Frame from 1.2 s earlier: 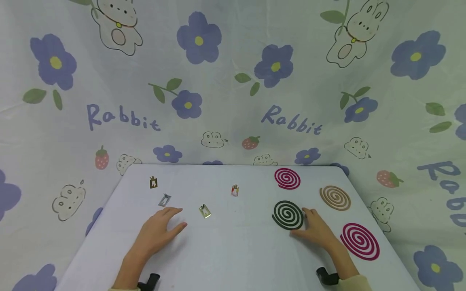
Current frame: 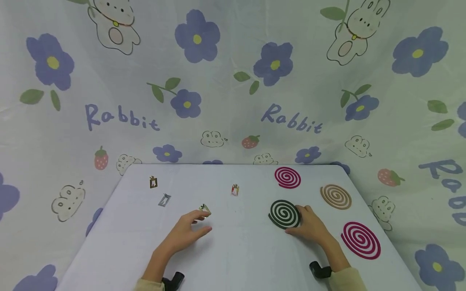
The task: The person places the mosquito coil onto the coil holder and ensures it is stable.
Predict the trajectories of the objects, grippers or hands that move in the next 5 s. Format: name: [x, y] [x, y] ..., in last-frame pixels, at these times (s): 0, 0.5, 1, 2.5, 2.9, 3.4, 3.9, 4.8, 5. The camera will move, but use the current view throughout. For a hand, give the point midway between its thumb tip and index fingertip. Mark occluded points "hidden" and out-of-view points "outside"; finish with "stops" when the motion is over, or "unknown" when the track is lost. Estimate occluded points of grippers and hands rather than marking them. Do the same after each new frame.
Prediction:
dark green mosquito coil: [285, 214] [281, 216] [274, 218] [271, 218] [271, 218] [270, 218] [270, 218] [266, 215] [266, 216]
left hand: [207, 224] [214, 223] [221, 223] [252, 220] [255, 221] [256, 221] [257, 221] [255, 217] [255, 215]
right hand: [288, 221] [283, 222] [277, 223] [272, 224] [272, 224] [271, 224] [271, 224] [268, 221] [267, 221]

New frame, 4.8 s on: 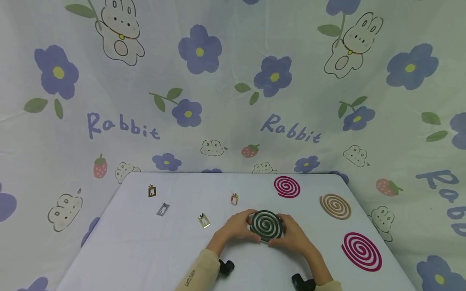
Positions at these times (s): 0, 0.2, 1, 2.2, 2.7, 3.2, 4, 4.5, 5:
dark green mosquito coil: [266, 226] [266, 226] [263, 223] [250, 217] [244, 216] [238, 215] [230, 215] [225, 216] [220, 216]
left hand: [255, 227] [255, 225] [247, 220] [237, 217] [231, 217] [224, 216] [216, 216] [212, 217] [207, 218]
right hand: [268, 232] [267, 231] [269, 222] [258, 214] [251, 212] [244, 212] [236, 212] [230, 212] [225, 213]

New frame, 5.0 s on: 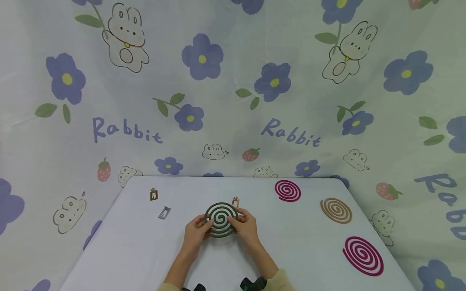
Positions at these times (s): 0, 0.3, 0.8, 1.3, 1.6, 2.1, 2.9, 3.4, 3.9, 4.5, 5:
dark green mosquito coil: [221, 219] [219, 220] [215, 221] [210, 221] [209, 220] [206, 220] stops
left hand: [208, 220] [205, 222] [201, 223] [197, 222] [195, 222] stops
right hand: [226, 215] [223, 216] [218, 218] [214, 216] [212, 217] [208, 217] [205, 213] stops

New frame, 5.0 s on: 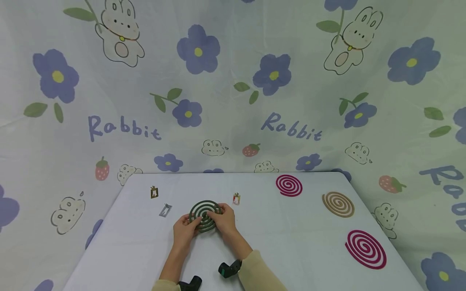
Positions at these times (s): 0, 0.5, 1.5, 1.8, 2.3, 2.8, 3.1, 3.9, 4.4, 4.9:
left hand: [192, 218] [192, 219] [193, 220] [193, 220] [191, 220] [191, 219] [190, 219] [181, 222] [183, 221] [189, 217]
right hand: [205, 212] [205, 213] [205, 214] [206, 213] [206, 213] [209, 215] [210, 218] [217, 222] [234, 220] [250, 216]

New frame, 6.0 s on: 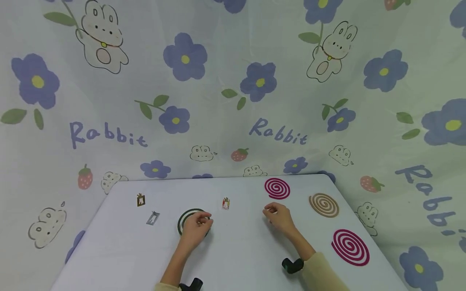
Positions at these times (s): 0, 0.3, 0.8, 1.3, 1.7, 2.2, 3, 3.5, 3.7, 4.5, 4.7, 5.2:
magenta mosquito coil: [277, 188] [277, 188] [277, 188] [277, 188] [277, 188] [277, 188] [277, 194] [276, 198] [274, 200] [268, 209] [267, 211] [262, 216]
left hand: [206, 221] [214, 221] [222, 220] [226, 220] [227, 221] [229, 221] [235, 223] [239, 224] [240, 224] [245, 223] stops
right hand: [260, 213] [266, 207] [271, 201] [275, 199] [275, 200] [275, 200] [272, 207] [269, 212] [267, 214] [262, 224] [260, 227] [257, 232]

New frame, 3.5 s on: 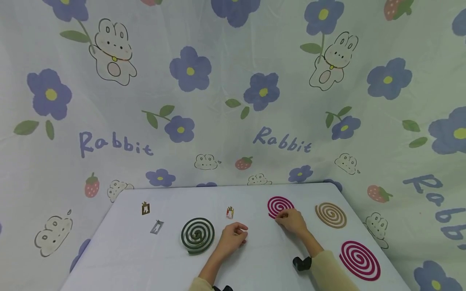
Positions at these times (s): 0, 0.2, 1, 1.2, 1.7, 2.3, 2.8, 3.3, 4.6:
magenta mosquito coil: [281, 208] [279, 209] [273, 218] [272, 220] [266, 226] stops
left hand: [243, 234] [245, 234] [249, 233] [250, 232] [251, 230] [249, 228] [249, 228] [250, 228] [250, 224]
right hand: [274, 222] [272, 224] [266, 234] [265, 237] [261, 243] [269, 237] [272, 235] [273, 233] [269, 234]

